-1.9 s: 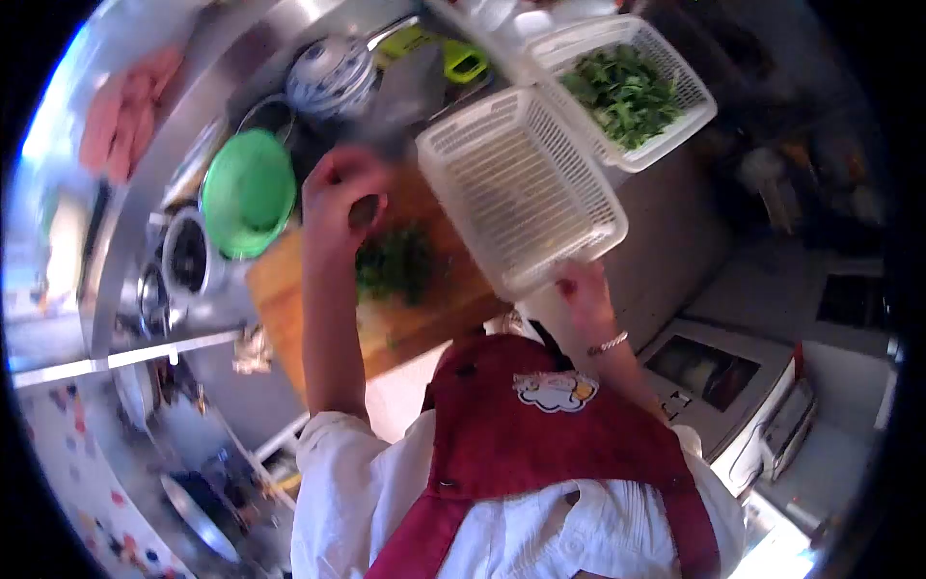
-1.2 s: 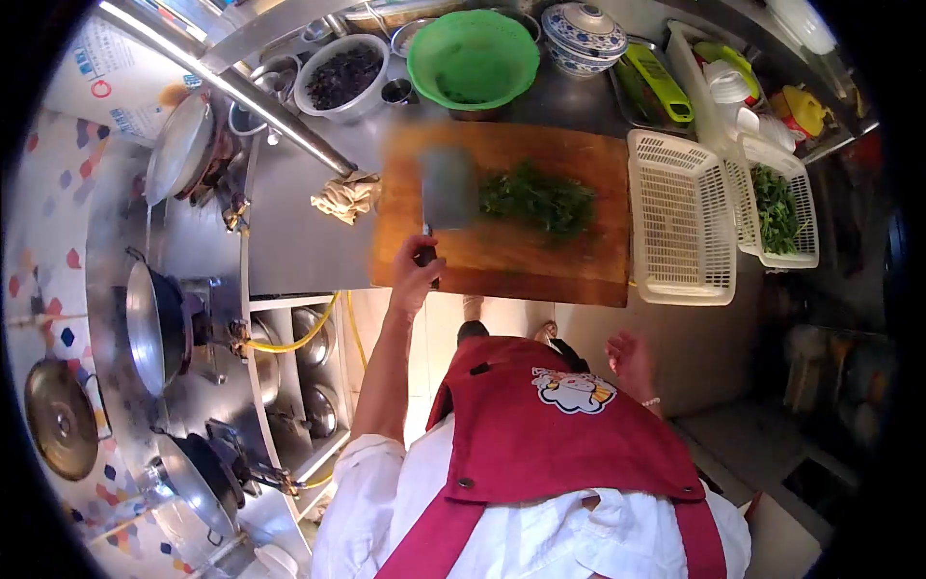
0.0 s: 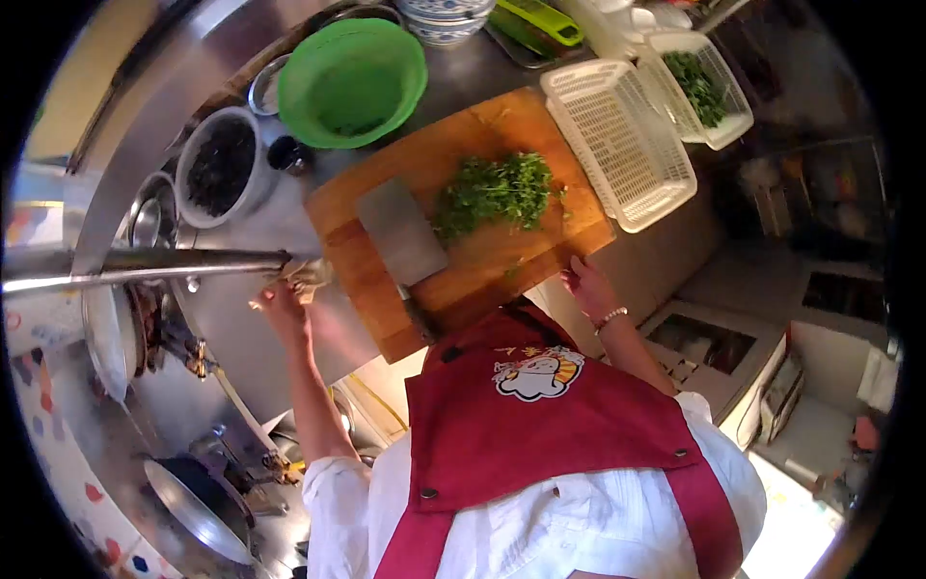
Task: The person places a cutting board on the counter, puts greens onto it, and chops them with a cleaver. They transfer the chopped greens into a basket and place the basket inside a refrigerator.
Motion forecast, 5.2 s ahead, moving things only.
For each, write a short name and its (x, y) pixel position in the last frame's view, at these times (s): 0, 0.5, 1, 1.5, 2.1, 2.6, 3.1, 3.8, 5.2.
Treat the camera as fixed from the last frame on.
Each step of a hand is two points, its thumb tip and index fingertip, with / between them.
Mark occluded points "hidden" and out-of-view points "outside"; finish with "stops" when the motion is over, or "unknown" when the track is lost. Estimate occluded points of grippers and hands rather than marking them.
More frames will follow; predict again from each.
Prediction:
steel cleaver: (402, 239) (397, 238) (379, 248) stops
pile of leafy greens: (495, 194) (495, 194) (480, 202) (494, 197) (496, 198) (469, 204) (499, 197) (529, 194) (482, 221)
small handful of green sprigs: hidden hidden hidden hidden hidden hidden hidden (677, 128) (625, 175)
left hand: (294, 292)/(288, 282) (417, 301)/(393, 285) (389, 310)/(374, 297) (390, 308)/(370, 296) (391, 307)/(372, 296) (387, 306)/(372, 300) (389, 304)/(368, 295) (395, 301)/(376, 292) (388, 305)/(370, 295)
right hand: (574, 258)/(569, 257) (562, 265)/(563, 272) (495, 193)/(478, 177) (516, 178)/(488, 147) (554, 163)/(548, 150) (503, 206)/(494, 182) (511, 162)/(498, 145) (690, 137)/(685, 124) (502, 212)/(492, 191)

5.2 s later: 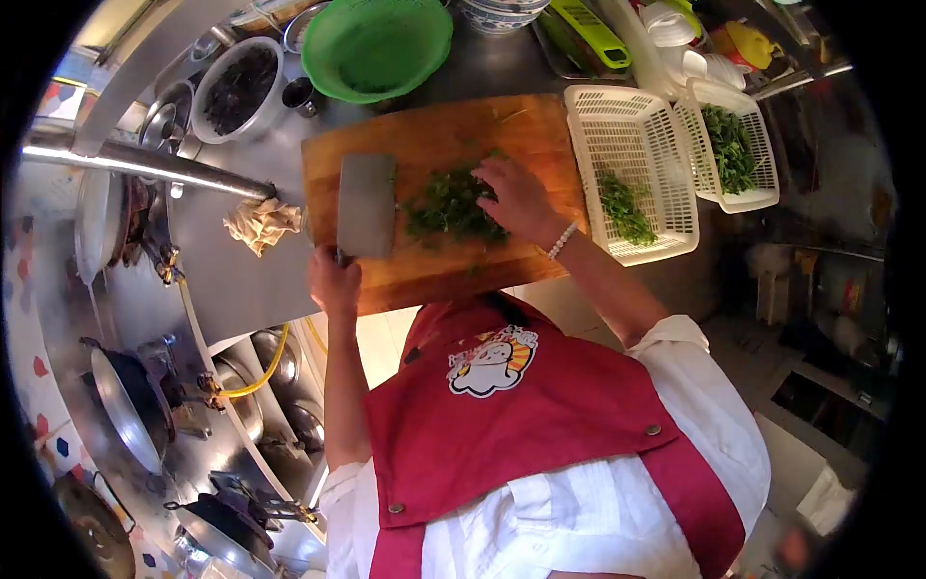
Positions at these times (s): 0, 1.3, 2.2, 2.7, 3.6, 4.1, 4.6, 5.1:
steel cleaver: (365, 210) (370, 211) (387, 214) (368, 205) (348, 195) (330, 227) (435, 208) (444, 203)
left hand: (348, 263)/(334, 249) (349, 264)/(332, 251) (359, 271)/(356, 253) (370, 257)/(369, 254) (349, 256)/(346, 250) (350, 285)/(349, 279) (429, 260)/(422, 250) (438, 250)/(428, 251)
right hand: (481, 205)/(476, 181) (476, 175)/(484, 151) (479, 220)/(477, 161) (464, 235)/(472, 178) (440, 230)/(457, 168) (408, 272)/(405, 265) (461, 241)/(473, 180) (480, 220)/(488, 177)

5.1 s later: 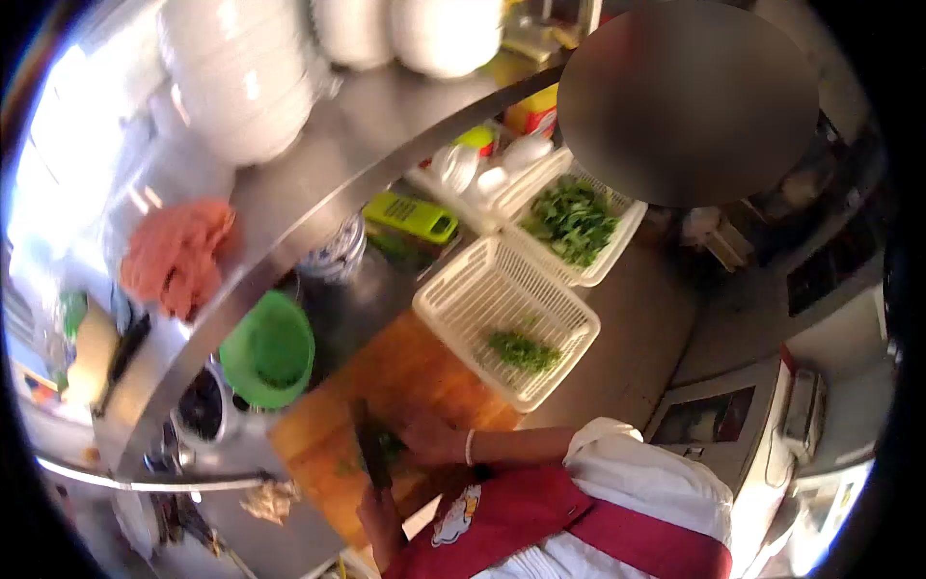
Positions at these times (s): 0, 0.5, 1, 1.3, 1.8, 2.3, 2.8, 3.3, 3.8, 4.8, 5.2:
steel cleaver: (372, 449) (346, 449) (367, 431) (368, 428) (370, 444) (337, 480) (349, 488) (358, 481) (355, 494) (326, 491) (321, 492)
pile of leafy greens: (379, 449) (401, 445) (401, 445) (401, 445) (401, 445) (401, 445) (401, 445) (401, 445) (401, 445) (375, 445) (386, 434)
yellow-edged scouring sponge: hidden (572, 24) (564, 28) (557, 18) (548, 125) (403, 371) stops
left hand: (384, 483)/(382, 484) (358, 490)/(360, 494) (403, 479)/(401, 477) (405, 476)/(408, 477) (403, 476)/(407, 480) (373, 509)/(377, 506) (386, 514)/(394, 514) (393, 503)/(398, 504) (392, 513)/(399, 515) (353, 519)/(353, 515) (344, 529)/(343, 522)
right hand: (397, 452)/(384, 421) (494, 243)/(489, 227) (561, 39)/(553, 38) (562, 18)/(554, 18) (579, 99)/(572, 92) (473, 28)/outside outside outside (451, 25)/outside (371, 464)/(373, 403) (393, 465)/(382, 416)

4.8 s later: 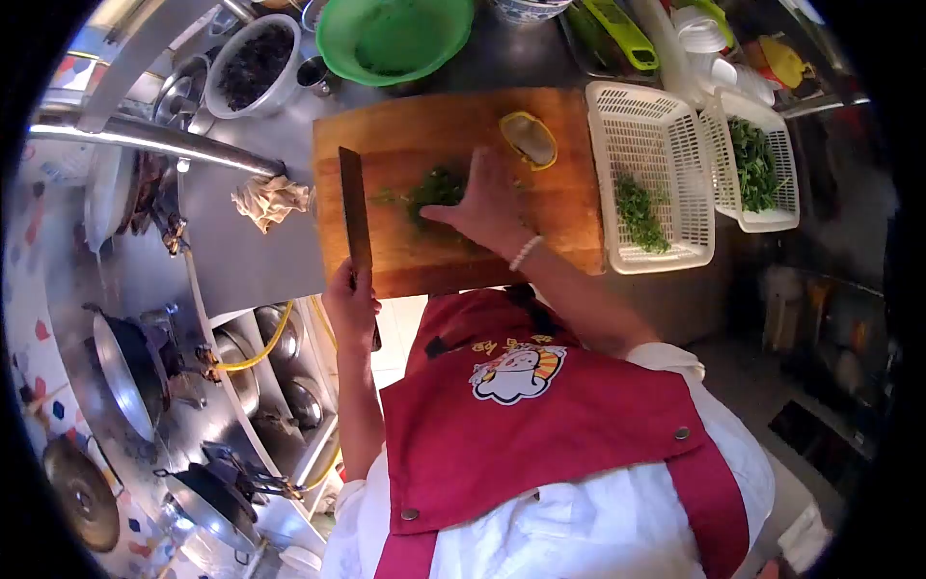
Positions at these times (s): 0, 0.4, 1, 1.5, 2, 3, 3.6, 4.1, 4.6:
steel cleaver: (356, 214) (349, 213) (466, 211) (470, 199) (442, 182) (362, 197) (448, 204) (410, 174) (420, 182)
pile of leafy greens: (437, 194) (456, 191) (441, 197) (429, 201) (449, 198) (438, 177) (452, 208) (461, 203) (454, 206)
left hand: (367, 265)/(367, 260) (348, 273)/(350, 264) (453, 257)/(445, 255) (455, 257)/(445, 256) (431, 243)/(423, 249) (352, 259)/(354, 261) (422, 250)/(416, 247) (393, 228)/(390, 222) (404, 235)/(400, 237)
right hand: (433, 211)/(485, 146) (449, 227)/(482, 166) (481, 232)/(495, 198) (477, 232)/(480, 220) (482, 203)/(479, 189) (438, 187)/(434, 167) (464, 224)/(460, 207) (469, 224)/(473, 201) (458, 219)/(460, 202)

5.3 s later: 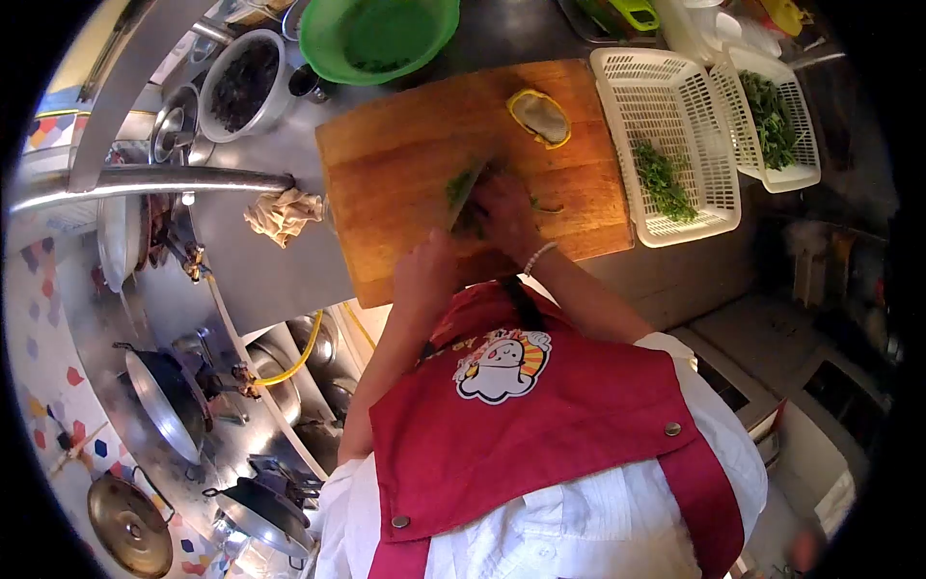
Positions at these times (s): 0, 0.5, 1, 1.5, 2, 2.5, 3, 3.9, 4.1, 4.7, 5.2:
steel cleaver: (466, 197) (462, 193) (445, 176) (471, 203) (459, 193) (483, 204) (476, 182) (503, 205) (472, 193) (474, 190) (496, 200)
left hand: (440, 252)/(438, 246) (441, 242)/(436, 234) (419, 233)/(413, 232) (447, 258)/(438, 251) (438, 240)/(433, 233) (453, 260)/(445, 257) (449, 242)/(444, 241) (480, 260)/(473, 247) (465, 249)/(459, 236) (457, 246)/(452, 243) (496, 255)/(482, 247)
right hand: (475, 207)/(470, 193) (480, 215)/(475, 205) (483, 210)/(484, 202) (481, 216)/(477, 202) (471, 222)/(481, 202) (484, 221)/(485, 207) (493, 227)/(489, 211) (504, 228)/(498, 216) (504, 230)/(496, 218) (509, 230)/(500, 221) (512, 229)/(504, 221)

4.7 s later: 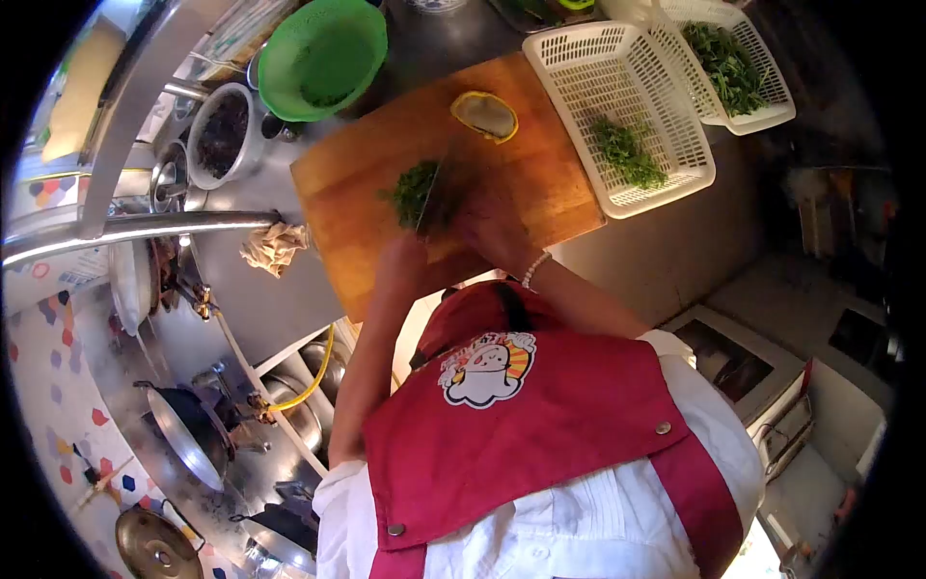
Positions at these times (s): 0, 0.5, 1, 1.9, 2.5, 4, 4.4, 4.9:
steel cleaver: (431, 195) (447, 200) (456, 207) (474, 210) (451, 204) (426, 183) (398, 193) (379, 184)
yellow-edged scouring sponge: (483, 116) (483, 116) (483, 116) (483, 116) (483, 116) (483, 116) (480, 106) (513, 152)
left hand: (423, 251)/(419, 249) (456, 252)/(443, 247) (442, 256)/(433, 253) (446, 264)/(439, 258) (442, 256)/(435, 250) (416, 241)/(409, 248) (391, 252)/(386, 255) (369, 238)/(366, 250)
right hand: (471, 228)/(460, 220) (473, 226)/(465, 220) (473, 225)/(463, 212) (491, 232)/(487, 221) (529, 223)/(532, 211) (485, 166)/(488, 150) (489, 116)/(484, 109) (542, 136)/(500, 126)

